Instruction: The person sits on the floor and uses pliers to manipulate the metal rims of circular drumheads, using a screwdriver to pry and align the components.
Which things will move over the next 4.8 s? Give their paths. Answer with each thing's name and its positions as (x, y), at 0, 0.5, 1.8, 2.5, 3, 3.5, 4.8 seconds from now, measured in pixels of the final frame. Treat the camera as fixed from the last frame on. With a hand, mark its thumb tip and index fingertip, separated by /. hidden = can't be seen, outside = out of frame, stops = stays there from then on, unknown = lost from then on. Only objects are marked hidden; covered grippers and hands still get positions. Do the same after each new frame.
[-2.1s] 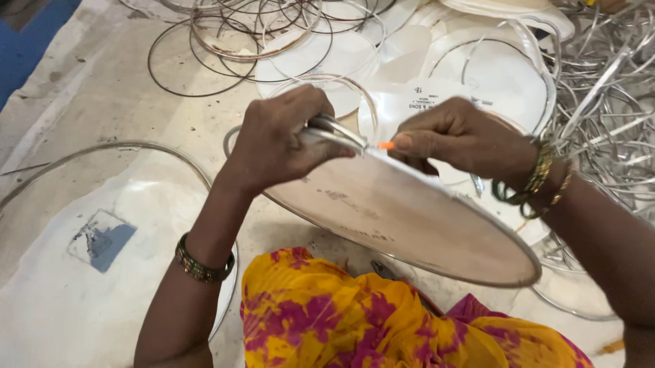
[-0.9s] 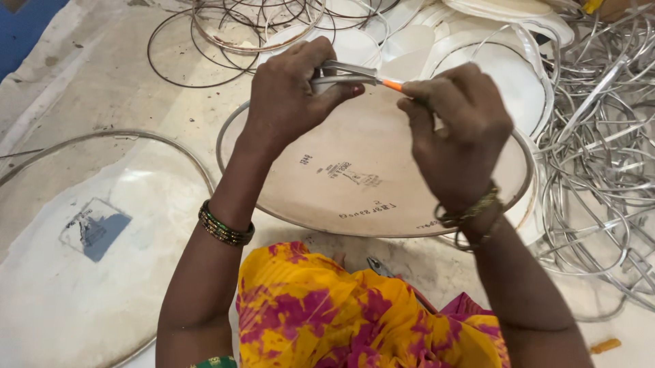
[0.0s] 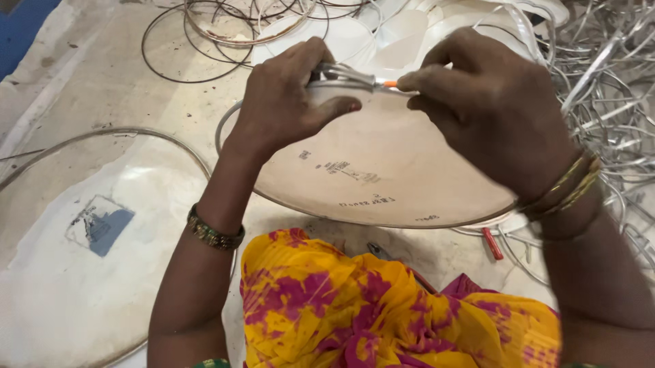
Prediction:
beige drumhead with metal rim: (374, 158) (389, 230) (373, 158) (384, 174) (382, 161) (368, 139) (389, 198)
orange and green screwdriver: (394, 85) (370, 178) (407, 66) (405, 93) (390, 84) (393, 70) (411, 138)
left hand: (358, 107)/(323, 72) (353, 189)/(326, 147) (315, 89)/(259, 32) (329, 100)/(275, 30) (321, 91)/(286, 44) (309, 70)/(277, 87) (332, 130)/(291, 129)
right hand: (417, 102)/(416, 89) (382, 174)/(406, 195) (424, 72)/(430, 59) (419, 102)/(421, 83) (405, 92)/(404, 76) (396, 73)/(404, 67) (419, 151)/(414, 140)

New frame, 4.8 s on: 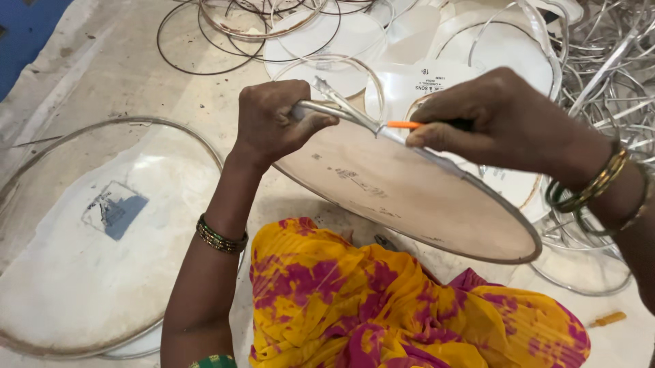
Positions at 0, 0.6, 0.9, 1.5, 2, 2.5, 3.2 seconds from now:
beige drumhead with metal rim: (394, 186) (377, 202) (393, 176) (387, 146) (384, 140) (383, 141) (378, 125)
orange and green screwdriver: (418, 126) (362, 151) (399, 101) (406, 45) (443, 60) (416, 57) (381, 66)
left hand: (340, 117)/(298, 116) (323, 131)/(287, 113) (333, 100)/(288, 99) (338, 75)/(296, 88) (337, 70)/(294, 86) (336, 69)/(294, 86) (326, 58)/(286, 83)
right hand: (425, 138)/(421, 128) (372, 140)/(372, 172) (407, 112)/(395, 101) (421, 37)/(426, 27) (447, 75)/(447, 51) (416, 71)/(419, 48) (375, 72)/(383, 59)

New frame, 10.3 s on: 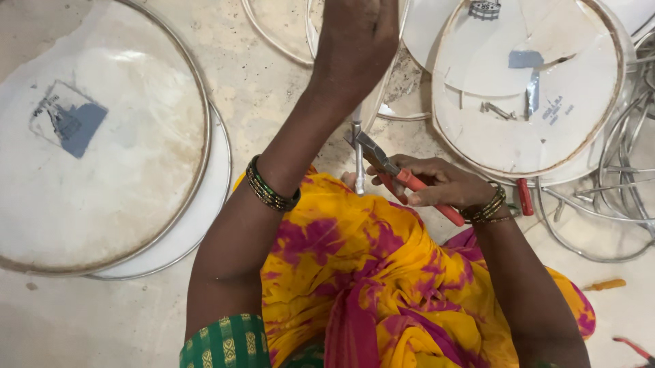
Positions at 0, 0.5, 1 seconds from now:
beige drumhead with metal rim: (381, 66) (376, 79) (368, 115)
left hand: outside (392, 2)/(386, 11) (420, 1)/(415, 13)
right hand: (410, 203)/(384, 183) (392, 217)/(374, 192) (385, 210)/(376, 179)

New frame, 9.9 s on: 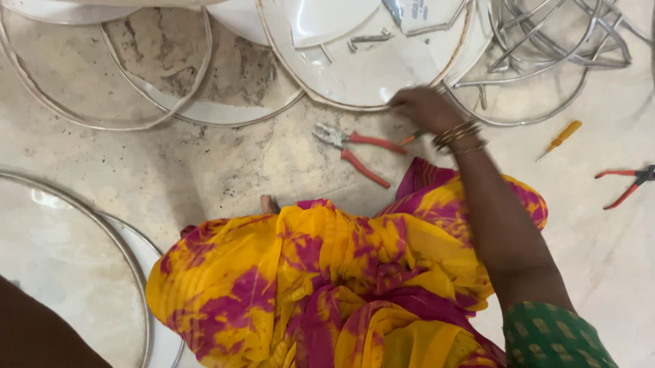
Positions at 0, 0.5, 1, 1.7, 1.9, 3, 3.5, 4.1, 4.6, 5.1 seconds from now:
beige drumhead with metal rim: hidden hidden hidden outside (94, 207) (196, 213) (189, 223) (183, 228) (203, 258) (208, 247)
orange and green screwdriver: (414, 136) (409, 102) (404, 63) (58, 127) (206, 150) (280, 180) hidden (175, 247) (246, 130) (237, 77)
right hand: (395, 116)/(392, 111) (419, 119)/(427, 112) (404, 71)/(408, 66) (117, 126)/(94, 51) (219, 147)/(196, 78) (330, 138)/(296, 86) (294, 149)/(239, 128) (286, 169)/(233, 151) (279, 127)/(238, 107) (278, 73)/(225, 54)

